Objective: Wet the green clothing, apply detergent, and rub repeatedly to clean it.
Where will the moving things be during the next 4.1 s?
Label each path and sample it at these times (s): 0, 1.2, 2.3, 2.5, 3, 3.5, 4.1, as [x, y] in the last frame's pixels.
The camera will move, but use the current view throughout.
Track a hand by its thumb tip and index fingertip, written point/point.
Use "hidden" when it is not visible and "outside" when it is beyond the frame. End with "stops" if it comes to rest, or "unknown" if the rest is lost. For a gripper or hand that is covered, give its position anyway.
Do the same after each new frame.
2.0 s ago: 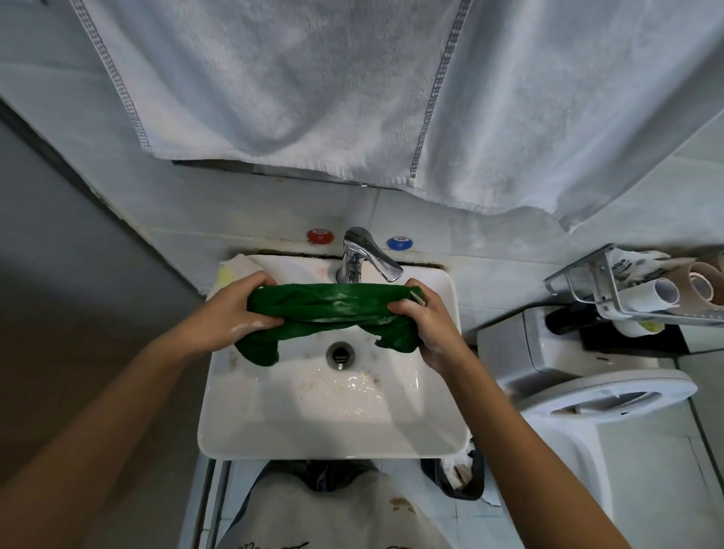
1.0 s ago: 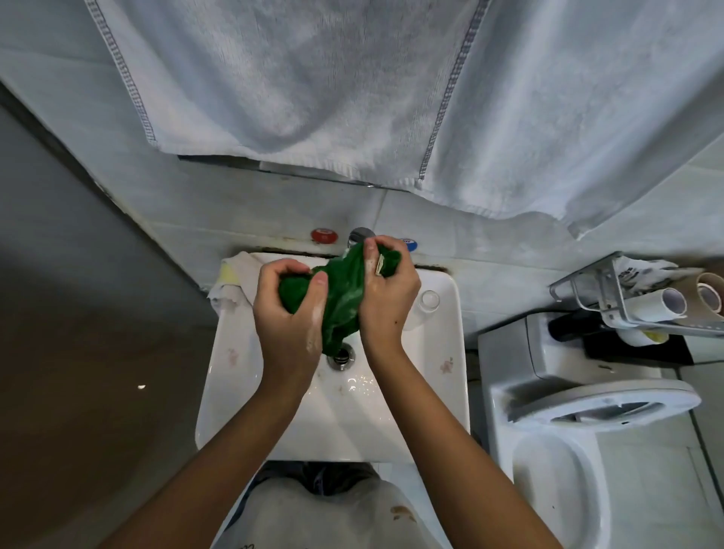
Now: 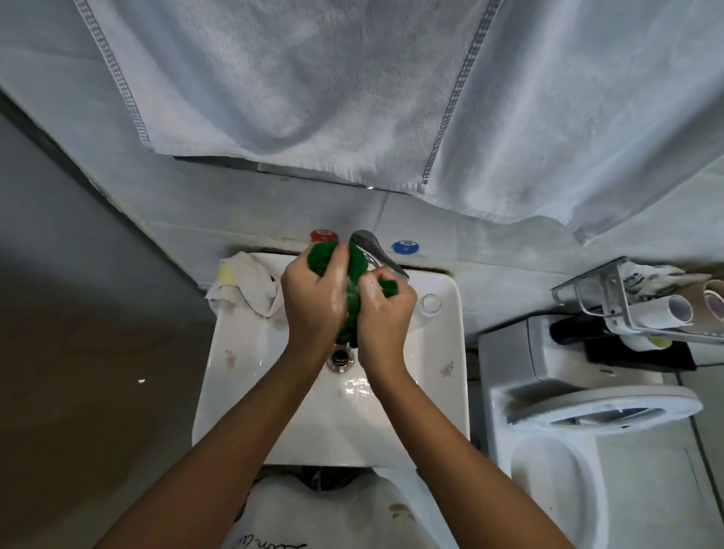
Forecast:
green cloth: [351, 289] [366, 298] [369, 283] [372, 284] [363, 286] [360, 298] [372, 290]
left hand: [337, 247]/[347, 264] [346, 273]/[358, 291] [363, 272]/[369, 250] [363, 254]/[371, 253] [337, 241]/[346, 260] [345, 253]/[352, 273] [354, 265]/[361, 285]
right hand: [361, 277]/[360, 292] [365, 253]/[366, 270] [395, 255]/[383, 277] [392, 250]/[378, 272] [366, 256]/[365, 281] [363, 275]/[366, 296] [373, 241]/[376, 268]

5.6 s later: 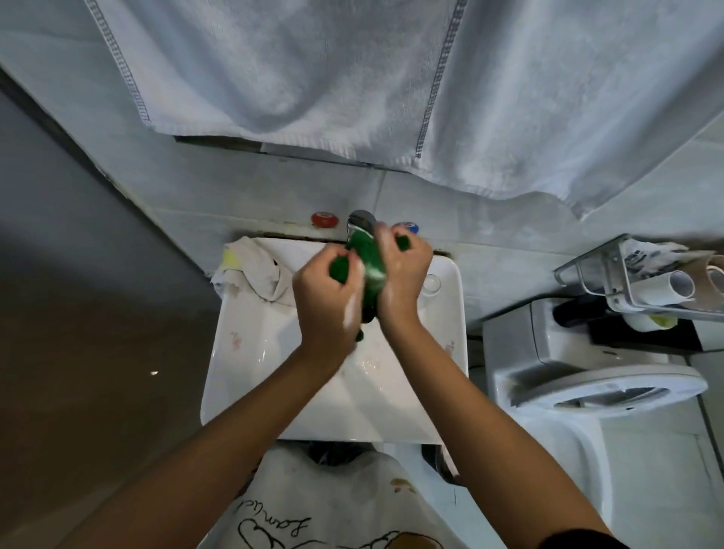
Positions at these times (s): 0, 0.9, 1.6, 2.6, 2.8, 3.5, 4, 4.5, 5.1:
green cloth: [368, 269] [345, 275] [356, 273] [343, 265] [349, 283] [335, 264] [341, 278] [342, 284] [331, 268]
left hand: [354, 251]/[361, 272] [333, 220]/[326, 237] [349, 250]/[353, 248] [334, 240]/[323, 214] [344, 238]/[355, 245] [297, 205]/[305, 232] [329, 241]/[311, 227] [339, 225]/[337, 226] [318, 204]/[324, 238]
right hand: [373, 229]/[379, 250] [330, 261]/[332, 268] [383, 236]/[365, 225] [362, 248]/[341, 246] [364, 229]/[340, 242] [365, 232]/[346, 247] [400, 242]/[379, 250] [367, 213]/[351, 237] [337, 232]/[333, 250]

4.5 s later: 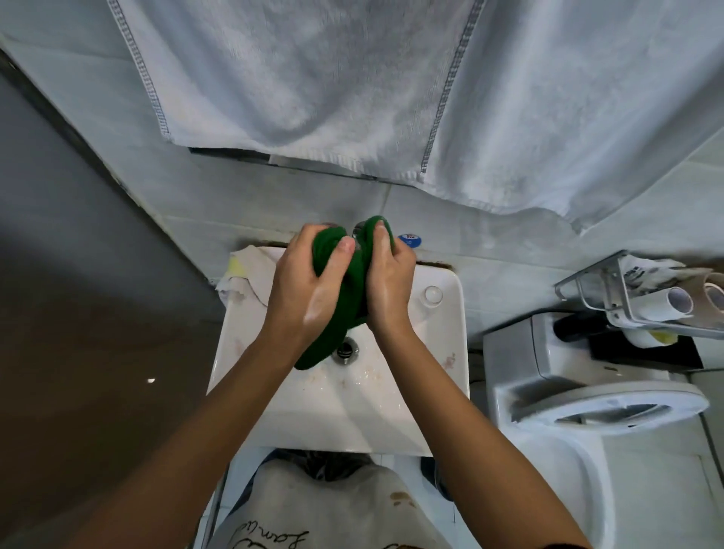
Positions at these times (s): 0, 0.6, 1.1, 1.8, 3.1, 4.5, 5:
green cloth: [348, 292] [338, 277] [364, 275] [374, 284] [345, 292] [342, 305] [336, 302]
left hand: [347, 235]/[345, 237] [326, 215]/[332, 247] [346, 227]/[352, 260] [362, 235]/[367, 266] [354, 255]/[324, 250] [329, 295]/[317, 274] [304, 296]/[306, 289]
right hand: [374, 224]/[357, 247] [344, 243]/[340, 260] [367, 223]/[361, 241] [377, 221]/[371, 242] [379, 238]/[361, 249] [361, 301]/[363, 276] [356, 298]/[367, 288]

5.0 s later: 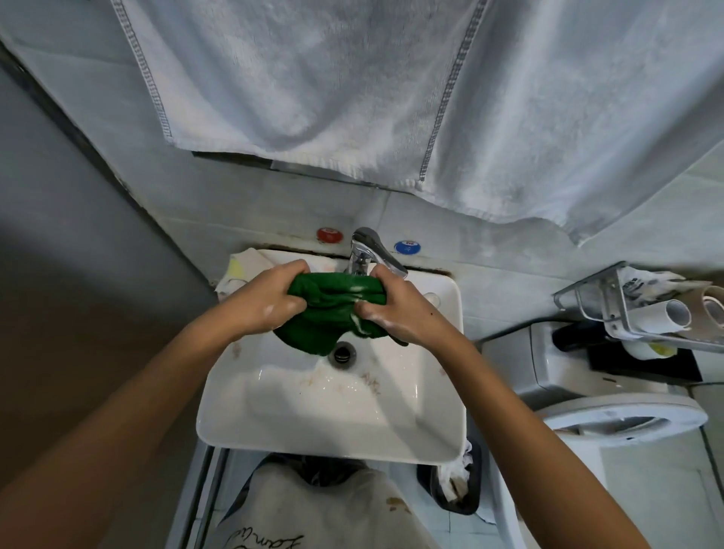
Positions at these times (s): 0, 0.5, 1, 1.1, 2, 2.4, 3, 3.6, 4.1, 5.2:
green cloth: [333, 307] [340, 293] [331, 312] [356, 301] [339, 306] [343, 304] [327, 269] [340, 287] [345, 297] [335, 299]
left hand: [301, 300]/[303, 293] [334, 244]/[330, 271] [321, 250]/[320, 268] [340, 266]/[341, 293] [329, 220]/[331, 248] [334, 238]/[338, 261] [312, 197]/[293, 236] [314, 275]/[299, 270] [316, 311]/[308, 300] [318, 325]/[296, 314]
right hand: [353, 303]/[363, 294] [357, 242]/[342, 273] [340, 262]/[340, 276] [348, 241]/[345, 254] [351, 258]/[348, 274] [349, 258]/[346, 274] [310, 281]/[330, 278] [377, 297]/[387, 292] [380, 294]/[392, 277] [382, 287]/[391, 287]

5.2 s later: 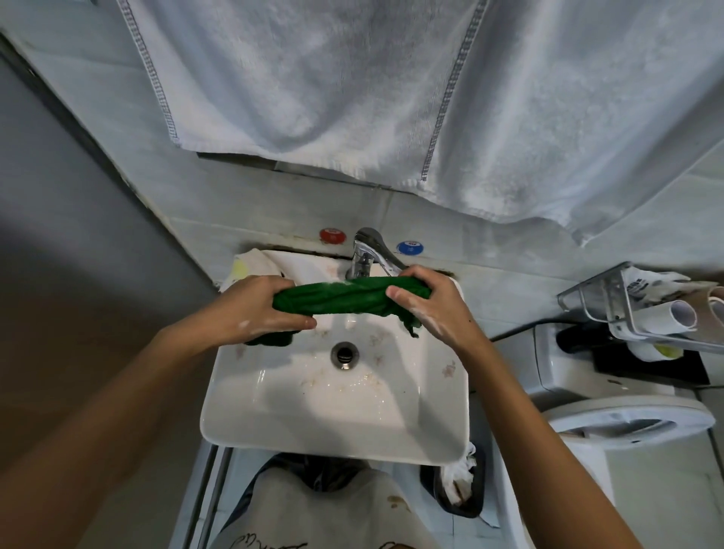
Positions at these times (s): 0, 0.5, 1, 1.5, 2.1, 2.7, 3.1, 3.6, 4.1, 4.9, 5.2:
green cloth: [337, 298] [338, 284] [335, 290] [368, 277] [364, 297] [350, 298] [343, 289] [348, 310] [356, 296] [355, 295] [350, 284]
left hand: [321, 324]/[298, 313] [317, 257]/[314, 271] [328, 236]/[335, 252] [377, 276]/[374, 306] [352, 236]/[360, 270] [336, 227]/[346, 258] [326, 240]/[301, 254] [322, 322]/[315, 308] [349, 282]/[340, 287] [343, 252]/[344, 268] [342, 227]/[340, 246]
right hand: [384, 287]/[393, 286] [375, 295]/[380, 279] [338, 262]/[341, 279] [370, 244]/[371, 258] [364, 255]/[362, 275] [352, 274]/[348, 290] [355, 310]/[363, 307] [380, 323]/[382, 308] [372, 268]/[369, 294] [361, 269]/[363, 281] [358, 264]/[359, 279]

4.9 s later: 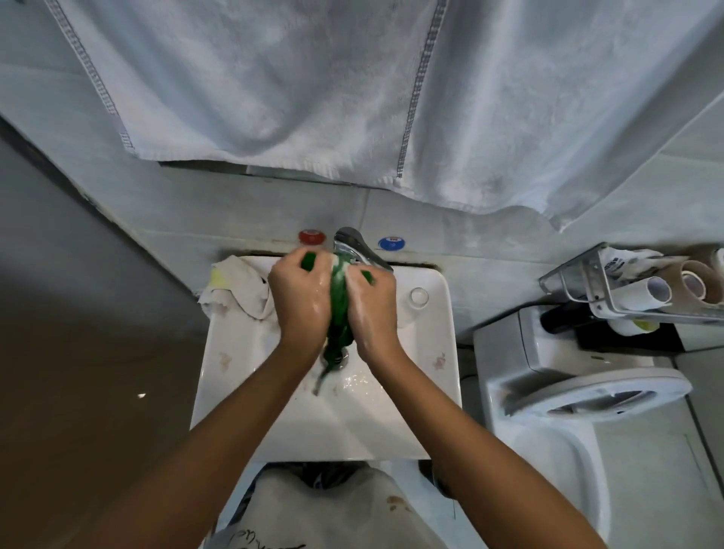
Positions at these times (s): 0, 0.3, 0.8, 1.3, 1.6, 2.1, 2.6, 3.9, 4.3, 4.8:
green cloth: [338, 300] [332, 289] [350, 279] [330, 268] [324, 270] [324, 297] [329, 294] [322, 295] [323, 313] [331, 295]
left hand: [323, 256]/[325, 274] [319, 230]/[318, 251] [332, 255]/[335, 280] [313, 230]/[320, 252] [306, 224]/[309, 251] [328, 262]/[323, 264] [333, 264]/[333, 265] [294, 285]/[266, 208] [288, 298]/[294, 270] [331, 269]/[321, 235]
right hand: [342, 272]/[345, 285] [339, 267]/[341, 283] [346, 247]/[346, 265] [338, 249]/[342, 274] [331, 259]/[336, 281] [344, 263]/[347, 277] [358, 263]/[363, 251] [354, 312]/[383, 229] [360, 296]/[368, 295] [348, 240]/[346, 236]

